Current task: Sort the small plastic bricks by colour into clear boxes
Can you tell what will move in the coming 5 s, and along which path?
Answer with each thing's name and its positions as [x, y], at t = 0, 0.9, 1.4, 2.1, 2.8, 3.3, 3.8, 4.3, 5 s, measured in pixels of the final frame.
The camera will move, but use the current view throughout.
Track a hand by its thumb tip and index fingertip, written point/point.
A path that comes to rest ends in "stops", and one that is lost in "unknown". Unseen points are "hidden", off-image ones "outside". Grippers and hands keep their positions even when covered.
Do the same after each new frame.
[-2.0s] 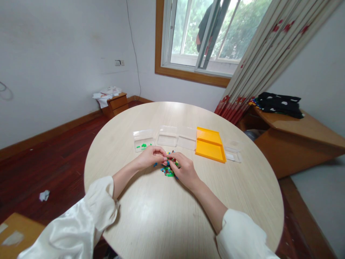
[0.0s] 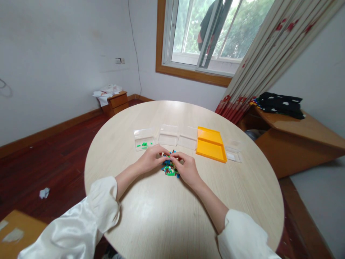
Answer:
left hand: [168, 158]/[170, 157] [147, 142]/[148, 142] [168, 164]/[168, 164] [155, 148]/[155, 149] [140, 142]/[143, 141] [146, 142]/[148, 143] [160, 152]/[160, 152] [168, 162]/[168, 162] [145, 144]/[148, 144]
right hand: [171, 157]/[168, 159] [169, 169]/[166, 170] [170, 163]/[169, 165] [172, 168]/[166, 170] [171, 171]/[167, 174] [168, 173]/[167, 176] [170, 165]/[169, 169] [170, 161]/[168, 164] [169, 168]/[168, 171]

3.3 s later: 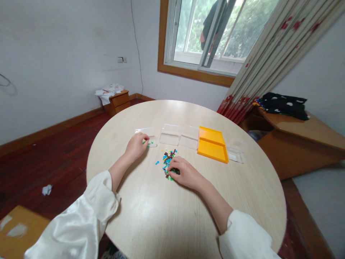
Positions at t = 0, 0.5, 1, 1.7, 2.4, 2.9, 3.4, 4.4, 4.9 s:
left hand: [147, 141]/[149, 141] [161, 150]/[161, 150] [169, 161]/[169, 160] [146, 142]/[149, 142] [159, 147]/[160, 149] [164, 164]/[166, 165] [164, 164]/[166, 165] [160, 157]/[162, 159] [161, 157]/[163, 160]
right hand: [169, 172]/[167, 175] [171, 164]/[170, 167] [171, 160]/[169, 163] [170, 167]/[169, 170] [171, 167]/[170, 170] [169, 167]/[168, 170] [169, 166]/[168, 169] [167, 165]/[166, 167] [167, 166]/[165, 167]

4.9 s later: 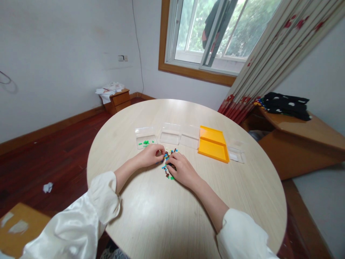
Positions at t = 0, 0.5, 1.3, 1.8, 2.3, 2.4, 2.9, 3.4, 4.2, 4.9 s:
left hand: [162, 156]/[163, 159] [146, 139]/[149, 138] [171, 159]/[168, 162] [156, 138]/[154, 139] [156, 144]/[158, 143] [163, 153]/[164, 154] [168, 163]/[169, 163] [165, 156]/[166, 159] [149, 141]/[152, 141] [163, 150]/[162, 151]
right hand: [168, 166]/[166, 167] [169, 166]/[168, 168] [170, 158]/[168, 160] [180, 156]/[175, 156] [176, 158]/[172, 155] [176, 158]/[172, 155] [175, 158]/[171, 156] [175, 158]/[171, 158] [175, 160]/[171, 159] [176, 157]/[174, 159]

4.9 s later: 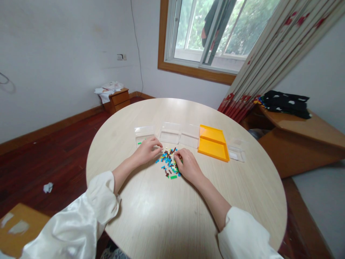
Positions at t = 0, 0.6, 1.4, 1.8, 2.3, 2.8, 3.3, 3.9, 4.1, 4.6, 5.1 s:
left hand: [162, 149]/[162, 150] [171, 157]/[171, 157] [168, 154]/[170, 155] [169, 153]/[168, 156] [150, 137]/[150, 139] [144, 138]/[145, 140] [167, 157]/[168, 159] [164, 158]/[168, 160] [165, 158]/[168, 159] [163, 158]/[166, 160] [167, 151]/[167, 154]
right hand: [176, 156]/[174, 159] [171, 156]/[169, 159] [172, 156]/[166, 155] [170, 158]/[164, 157] [172, 162]/[169, 162] [178, 157]/[174, 155] [173, 162]/[170, 163] [172, 161]/[170, 161] [171, 162]/[168, 161] [172, 159]/[171, 160] [175, 156]/[170, 156]

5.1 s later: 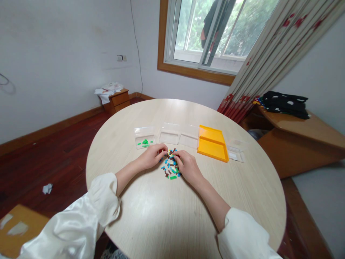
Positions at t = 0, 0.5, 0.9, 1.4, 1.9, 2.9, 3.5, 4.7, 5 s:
small green brick: [173, 156] [170, 156] [162, 144] [145, 137] hidden hidden hidden hidden hidden
small green brick: hidden hidden hidden hidden hidden hidden [185, 153] [175, 158] [175, 159]
left hand: [167, 152]/[167, 155] [169, 157]/[171, 157] [160, 146]/[162, 146] [143, 138]/[145, 138] [144, 138]/[145, 135] [156, 143]/[158, 143] [167, 151]/[168, 150] [175, 159]/[178, 159] [174, 159]/[176, 157]
right hand: [175, 156]/[170, 156] [174, 157]/[173, 158] [182, 153]/[180, 153] [190, 160]/[183, 162] [184, 162]/[183, 163] [184, 162]/[181, 164] [182, 153]/[183, 154] [175, 156]/[174, 157] [179, 154]/[176, 155]

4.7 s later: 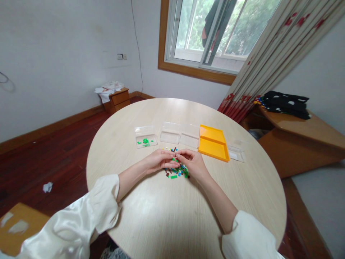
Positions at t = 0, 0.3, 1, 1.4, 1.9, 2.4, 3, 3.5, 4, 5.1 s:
small green brick: [175, 158] [175, 158] [147, 136] hidden hidden hidden hidden hidden hidden hidden
small green brick: hidden hidden hidden hidden [187, 166] [187, 167] [185, 159] [173, 160] hidden [145, 139]
left hand: [176, 158]/[179, 159] [174, 158]/[177, 157] [146, 135]/[150, 134] [146, 138]/[151, 138] [148, 139]/[151, 139] [150, 139]/[153, 140] [166, 144]/[168, 145] [174, 159]/[178, 159] [164, 145]/[165, 144] [142, 140]/[148, 139]
right hand: [176, 156]/[174, 156] [180, 154]/[176, 154] [191, 168]/[184, 167] [192, 168]/[185, 168] [192, 167]/[185, 168] [193, 166]/[186, 168] [187, 159]/[183, 158] [177, 159]/[172, 157] [182, 164]/[175, 165] [180, 165]/[174, 165]

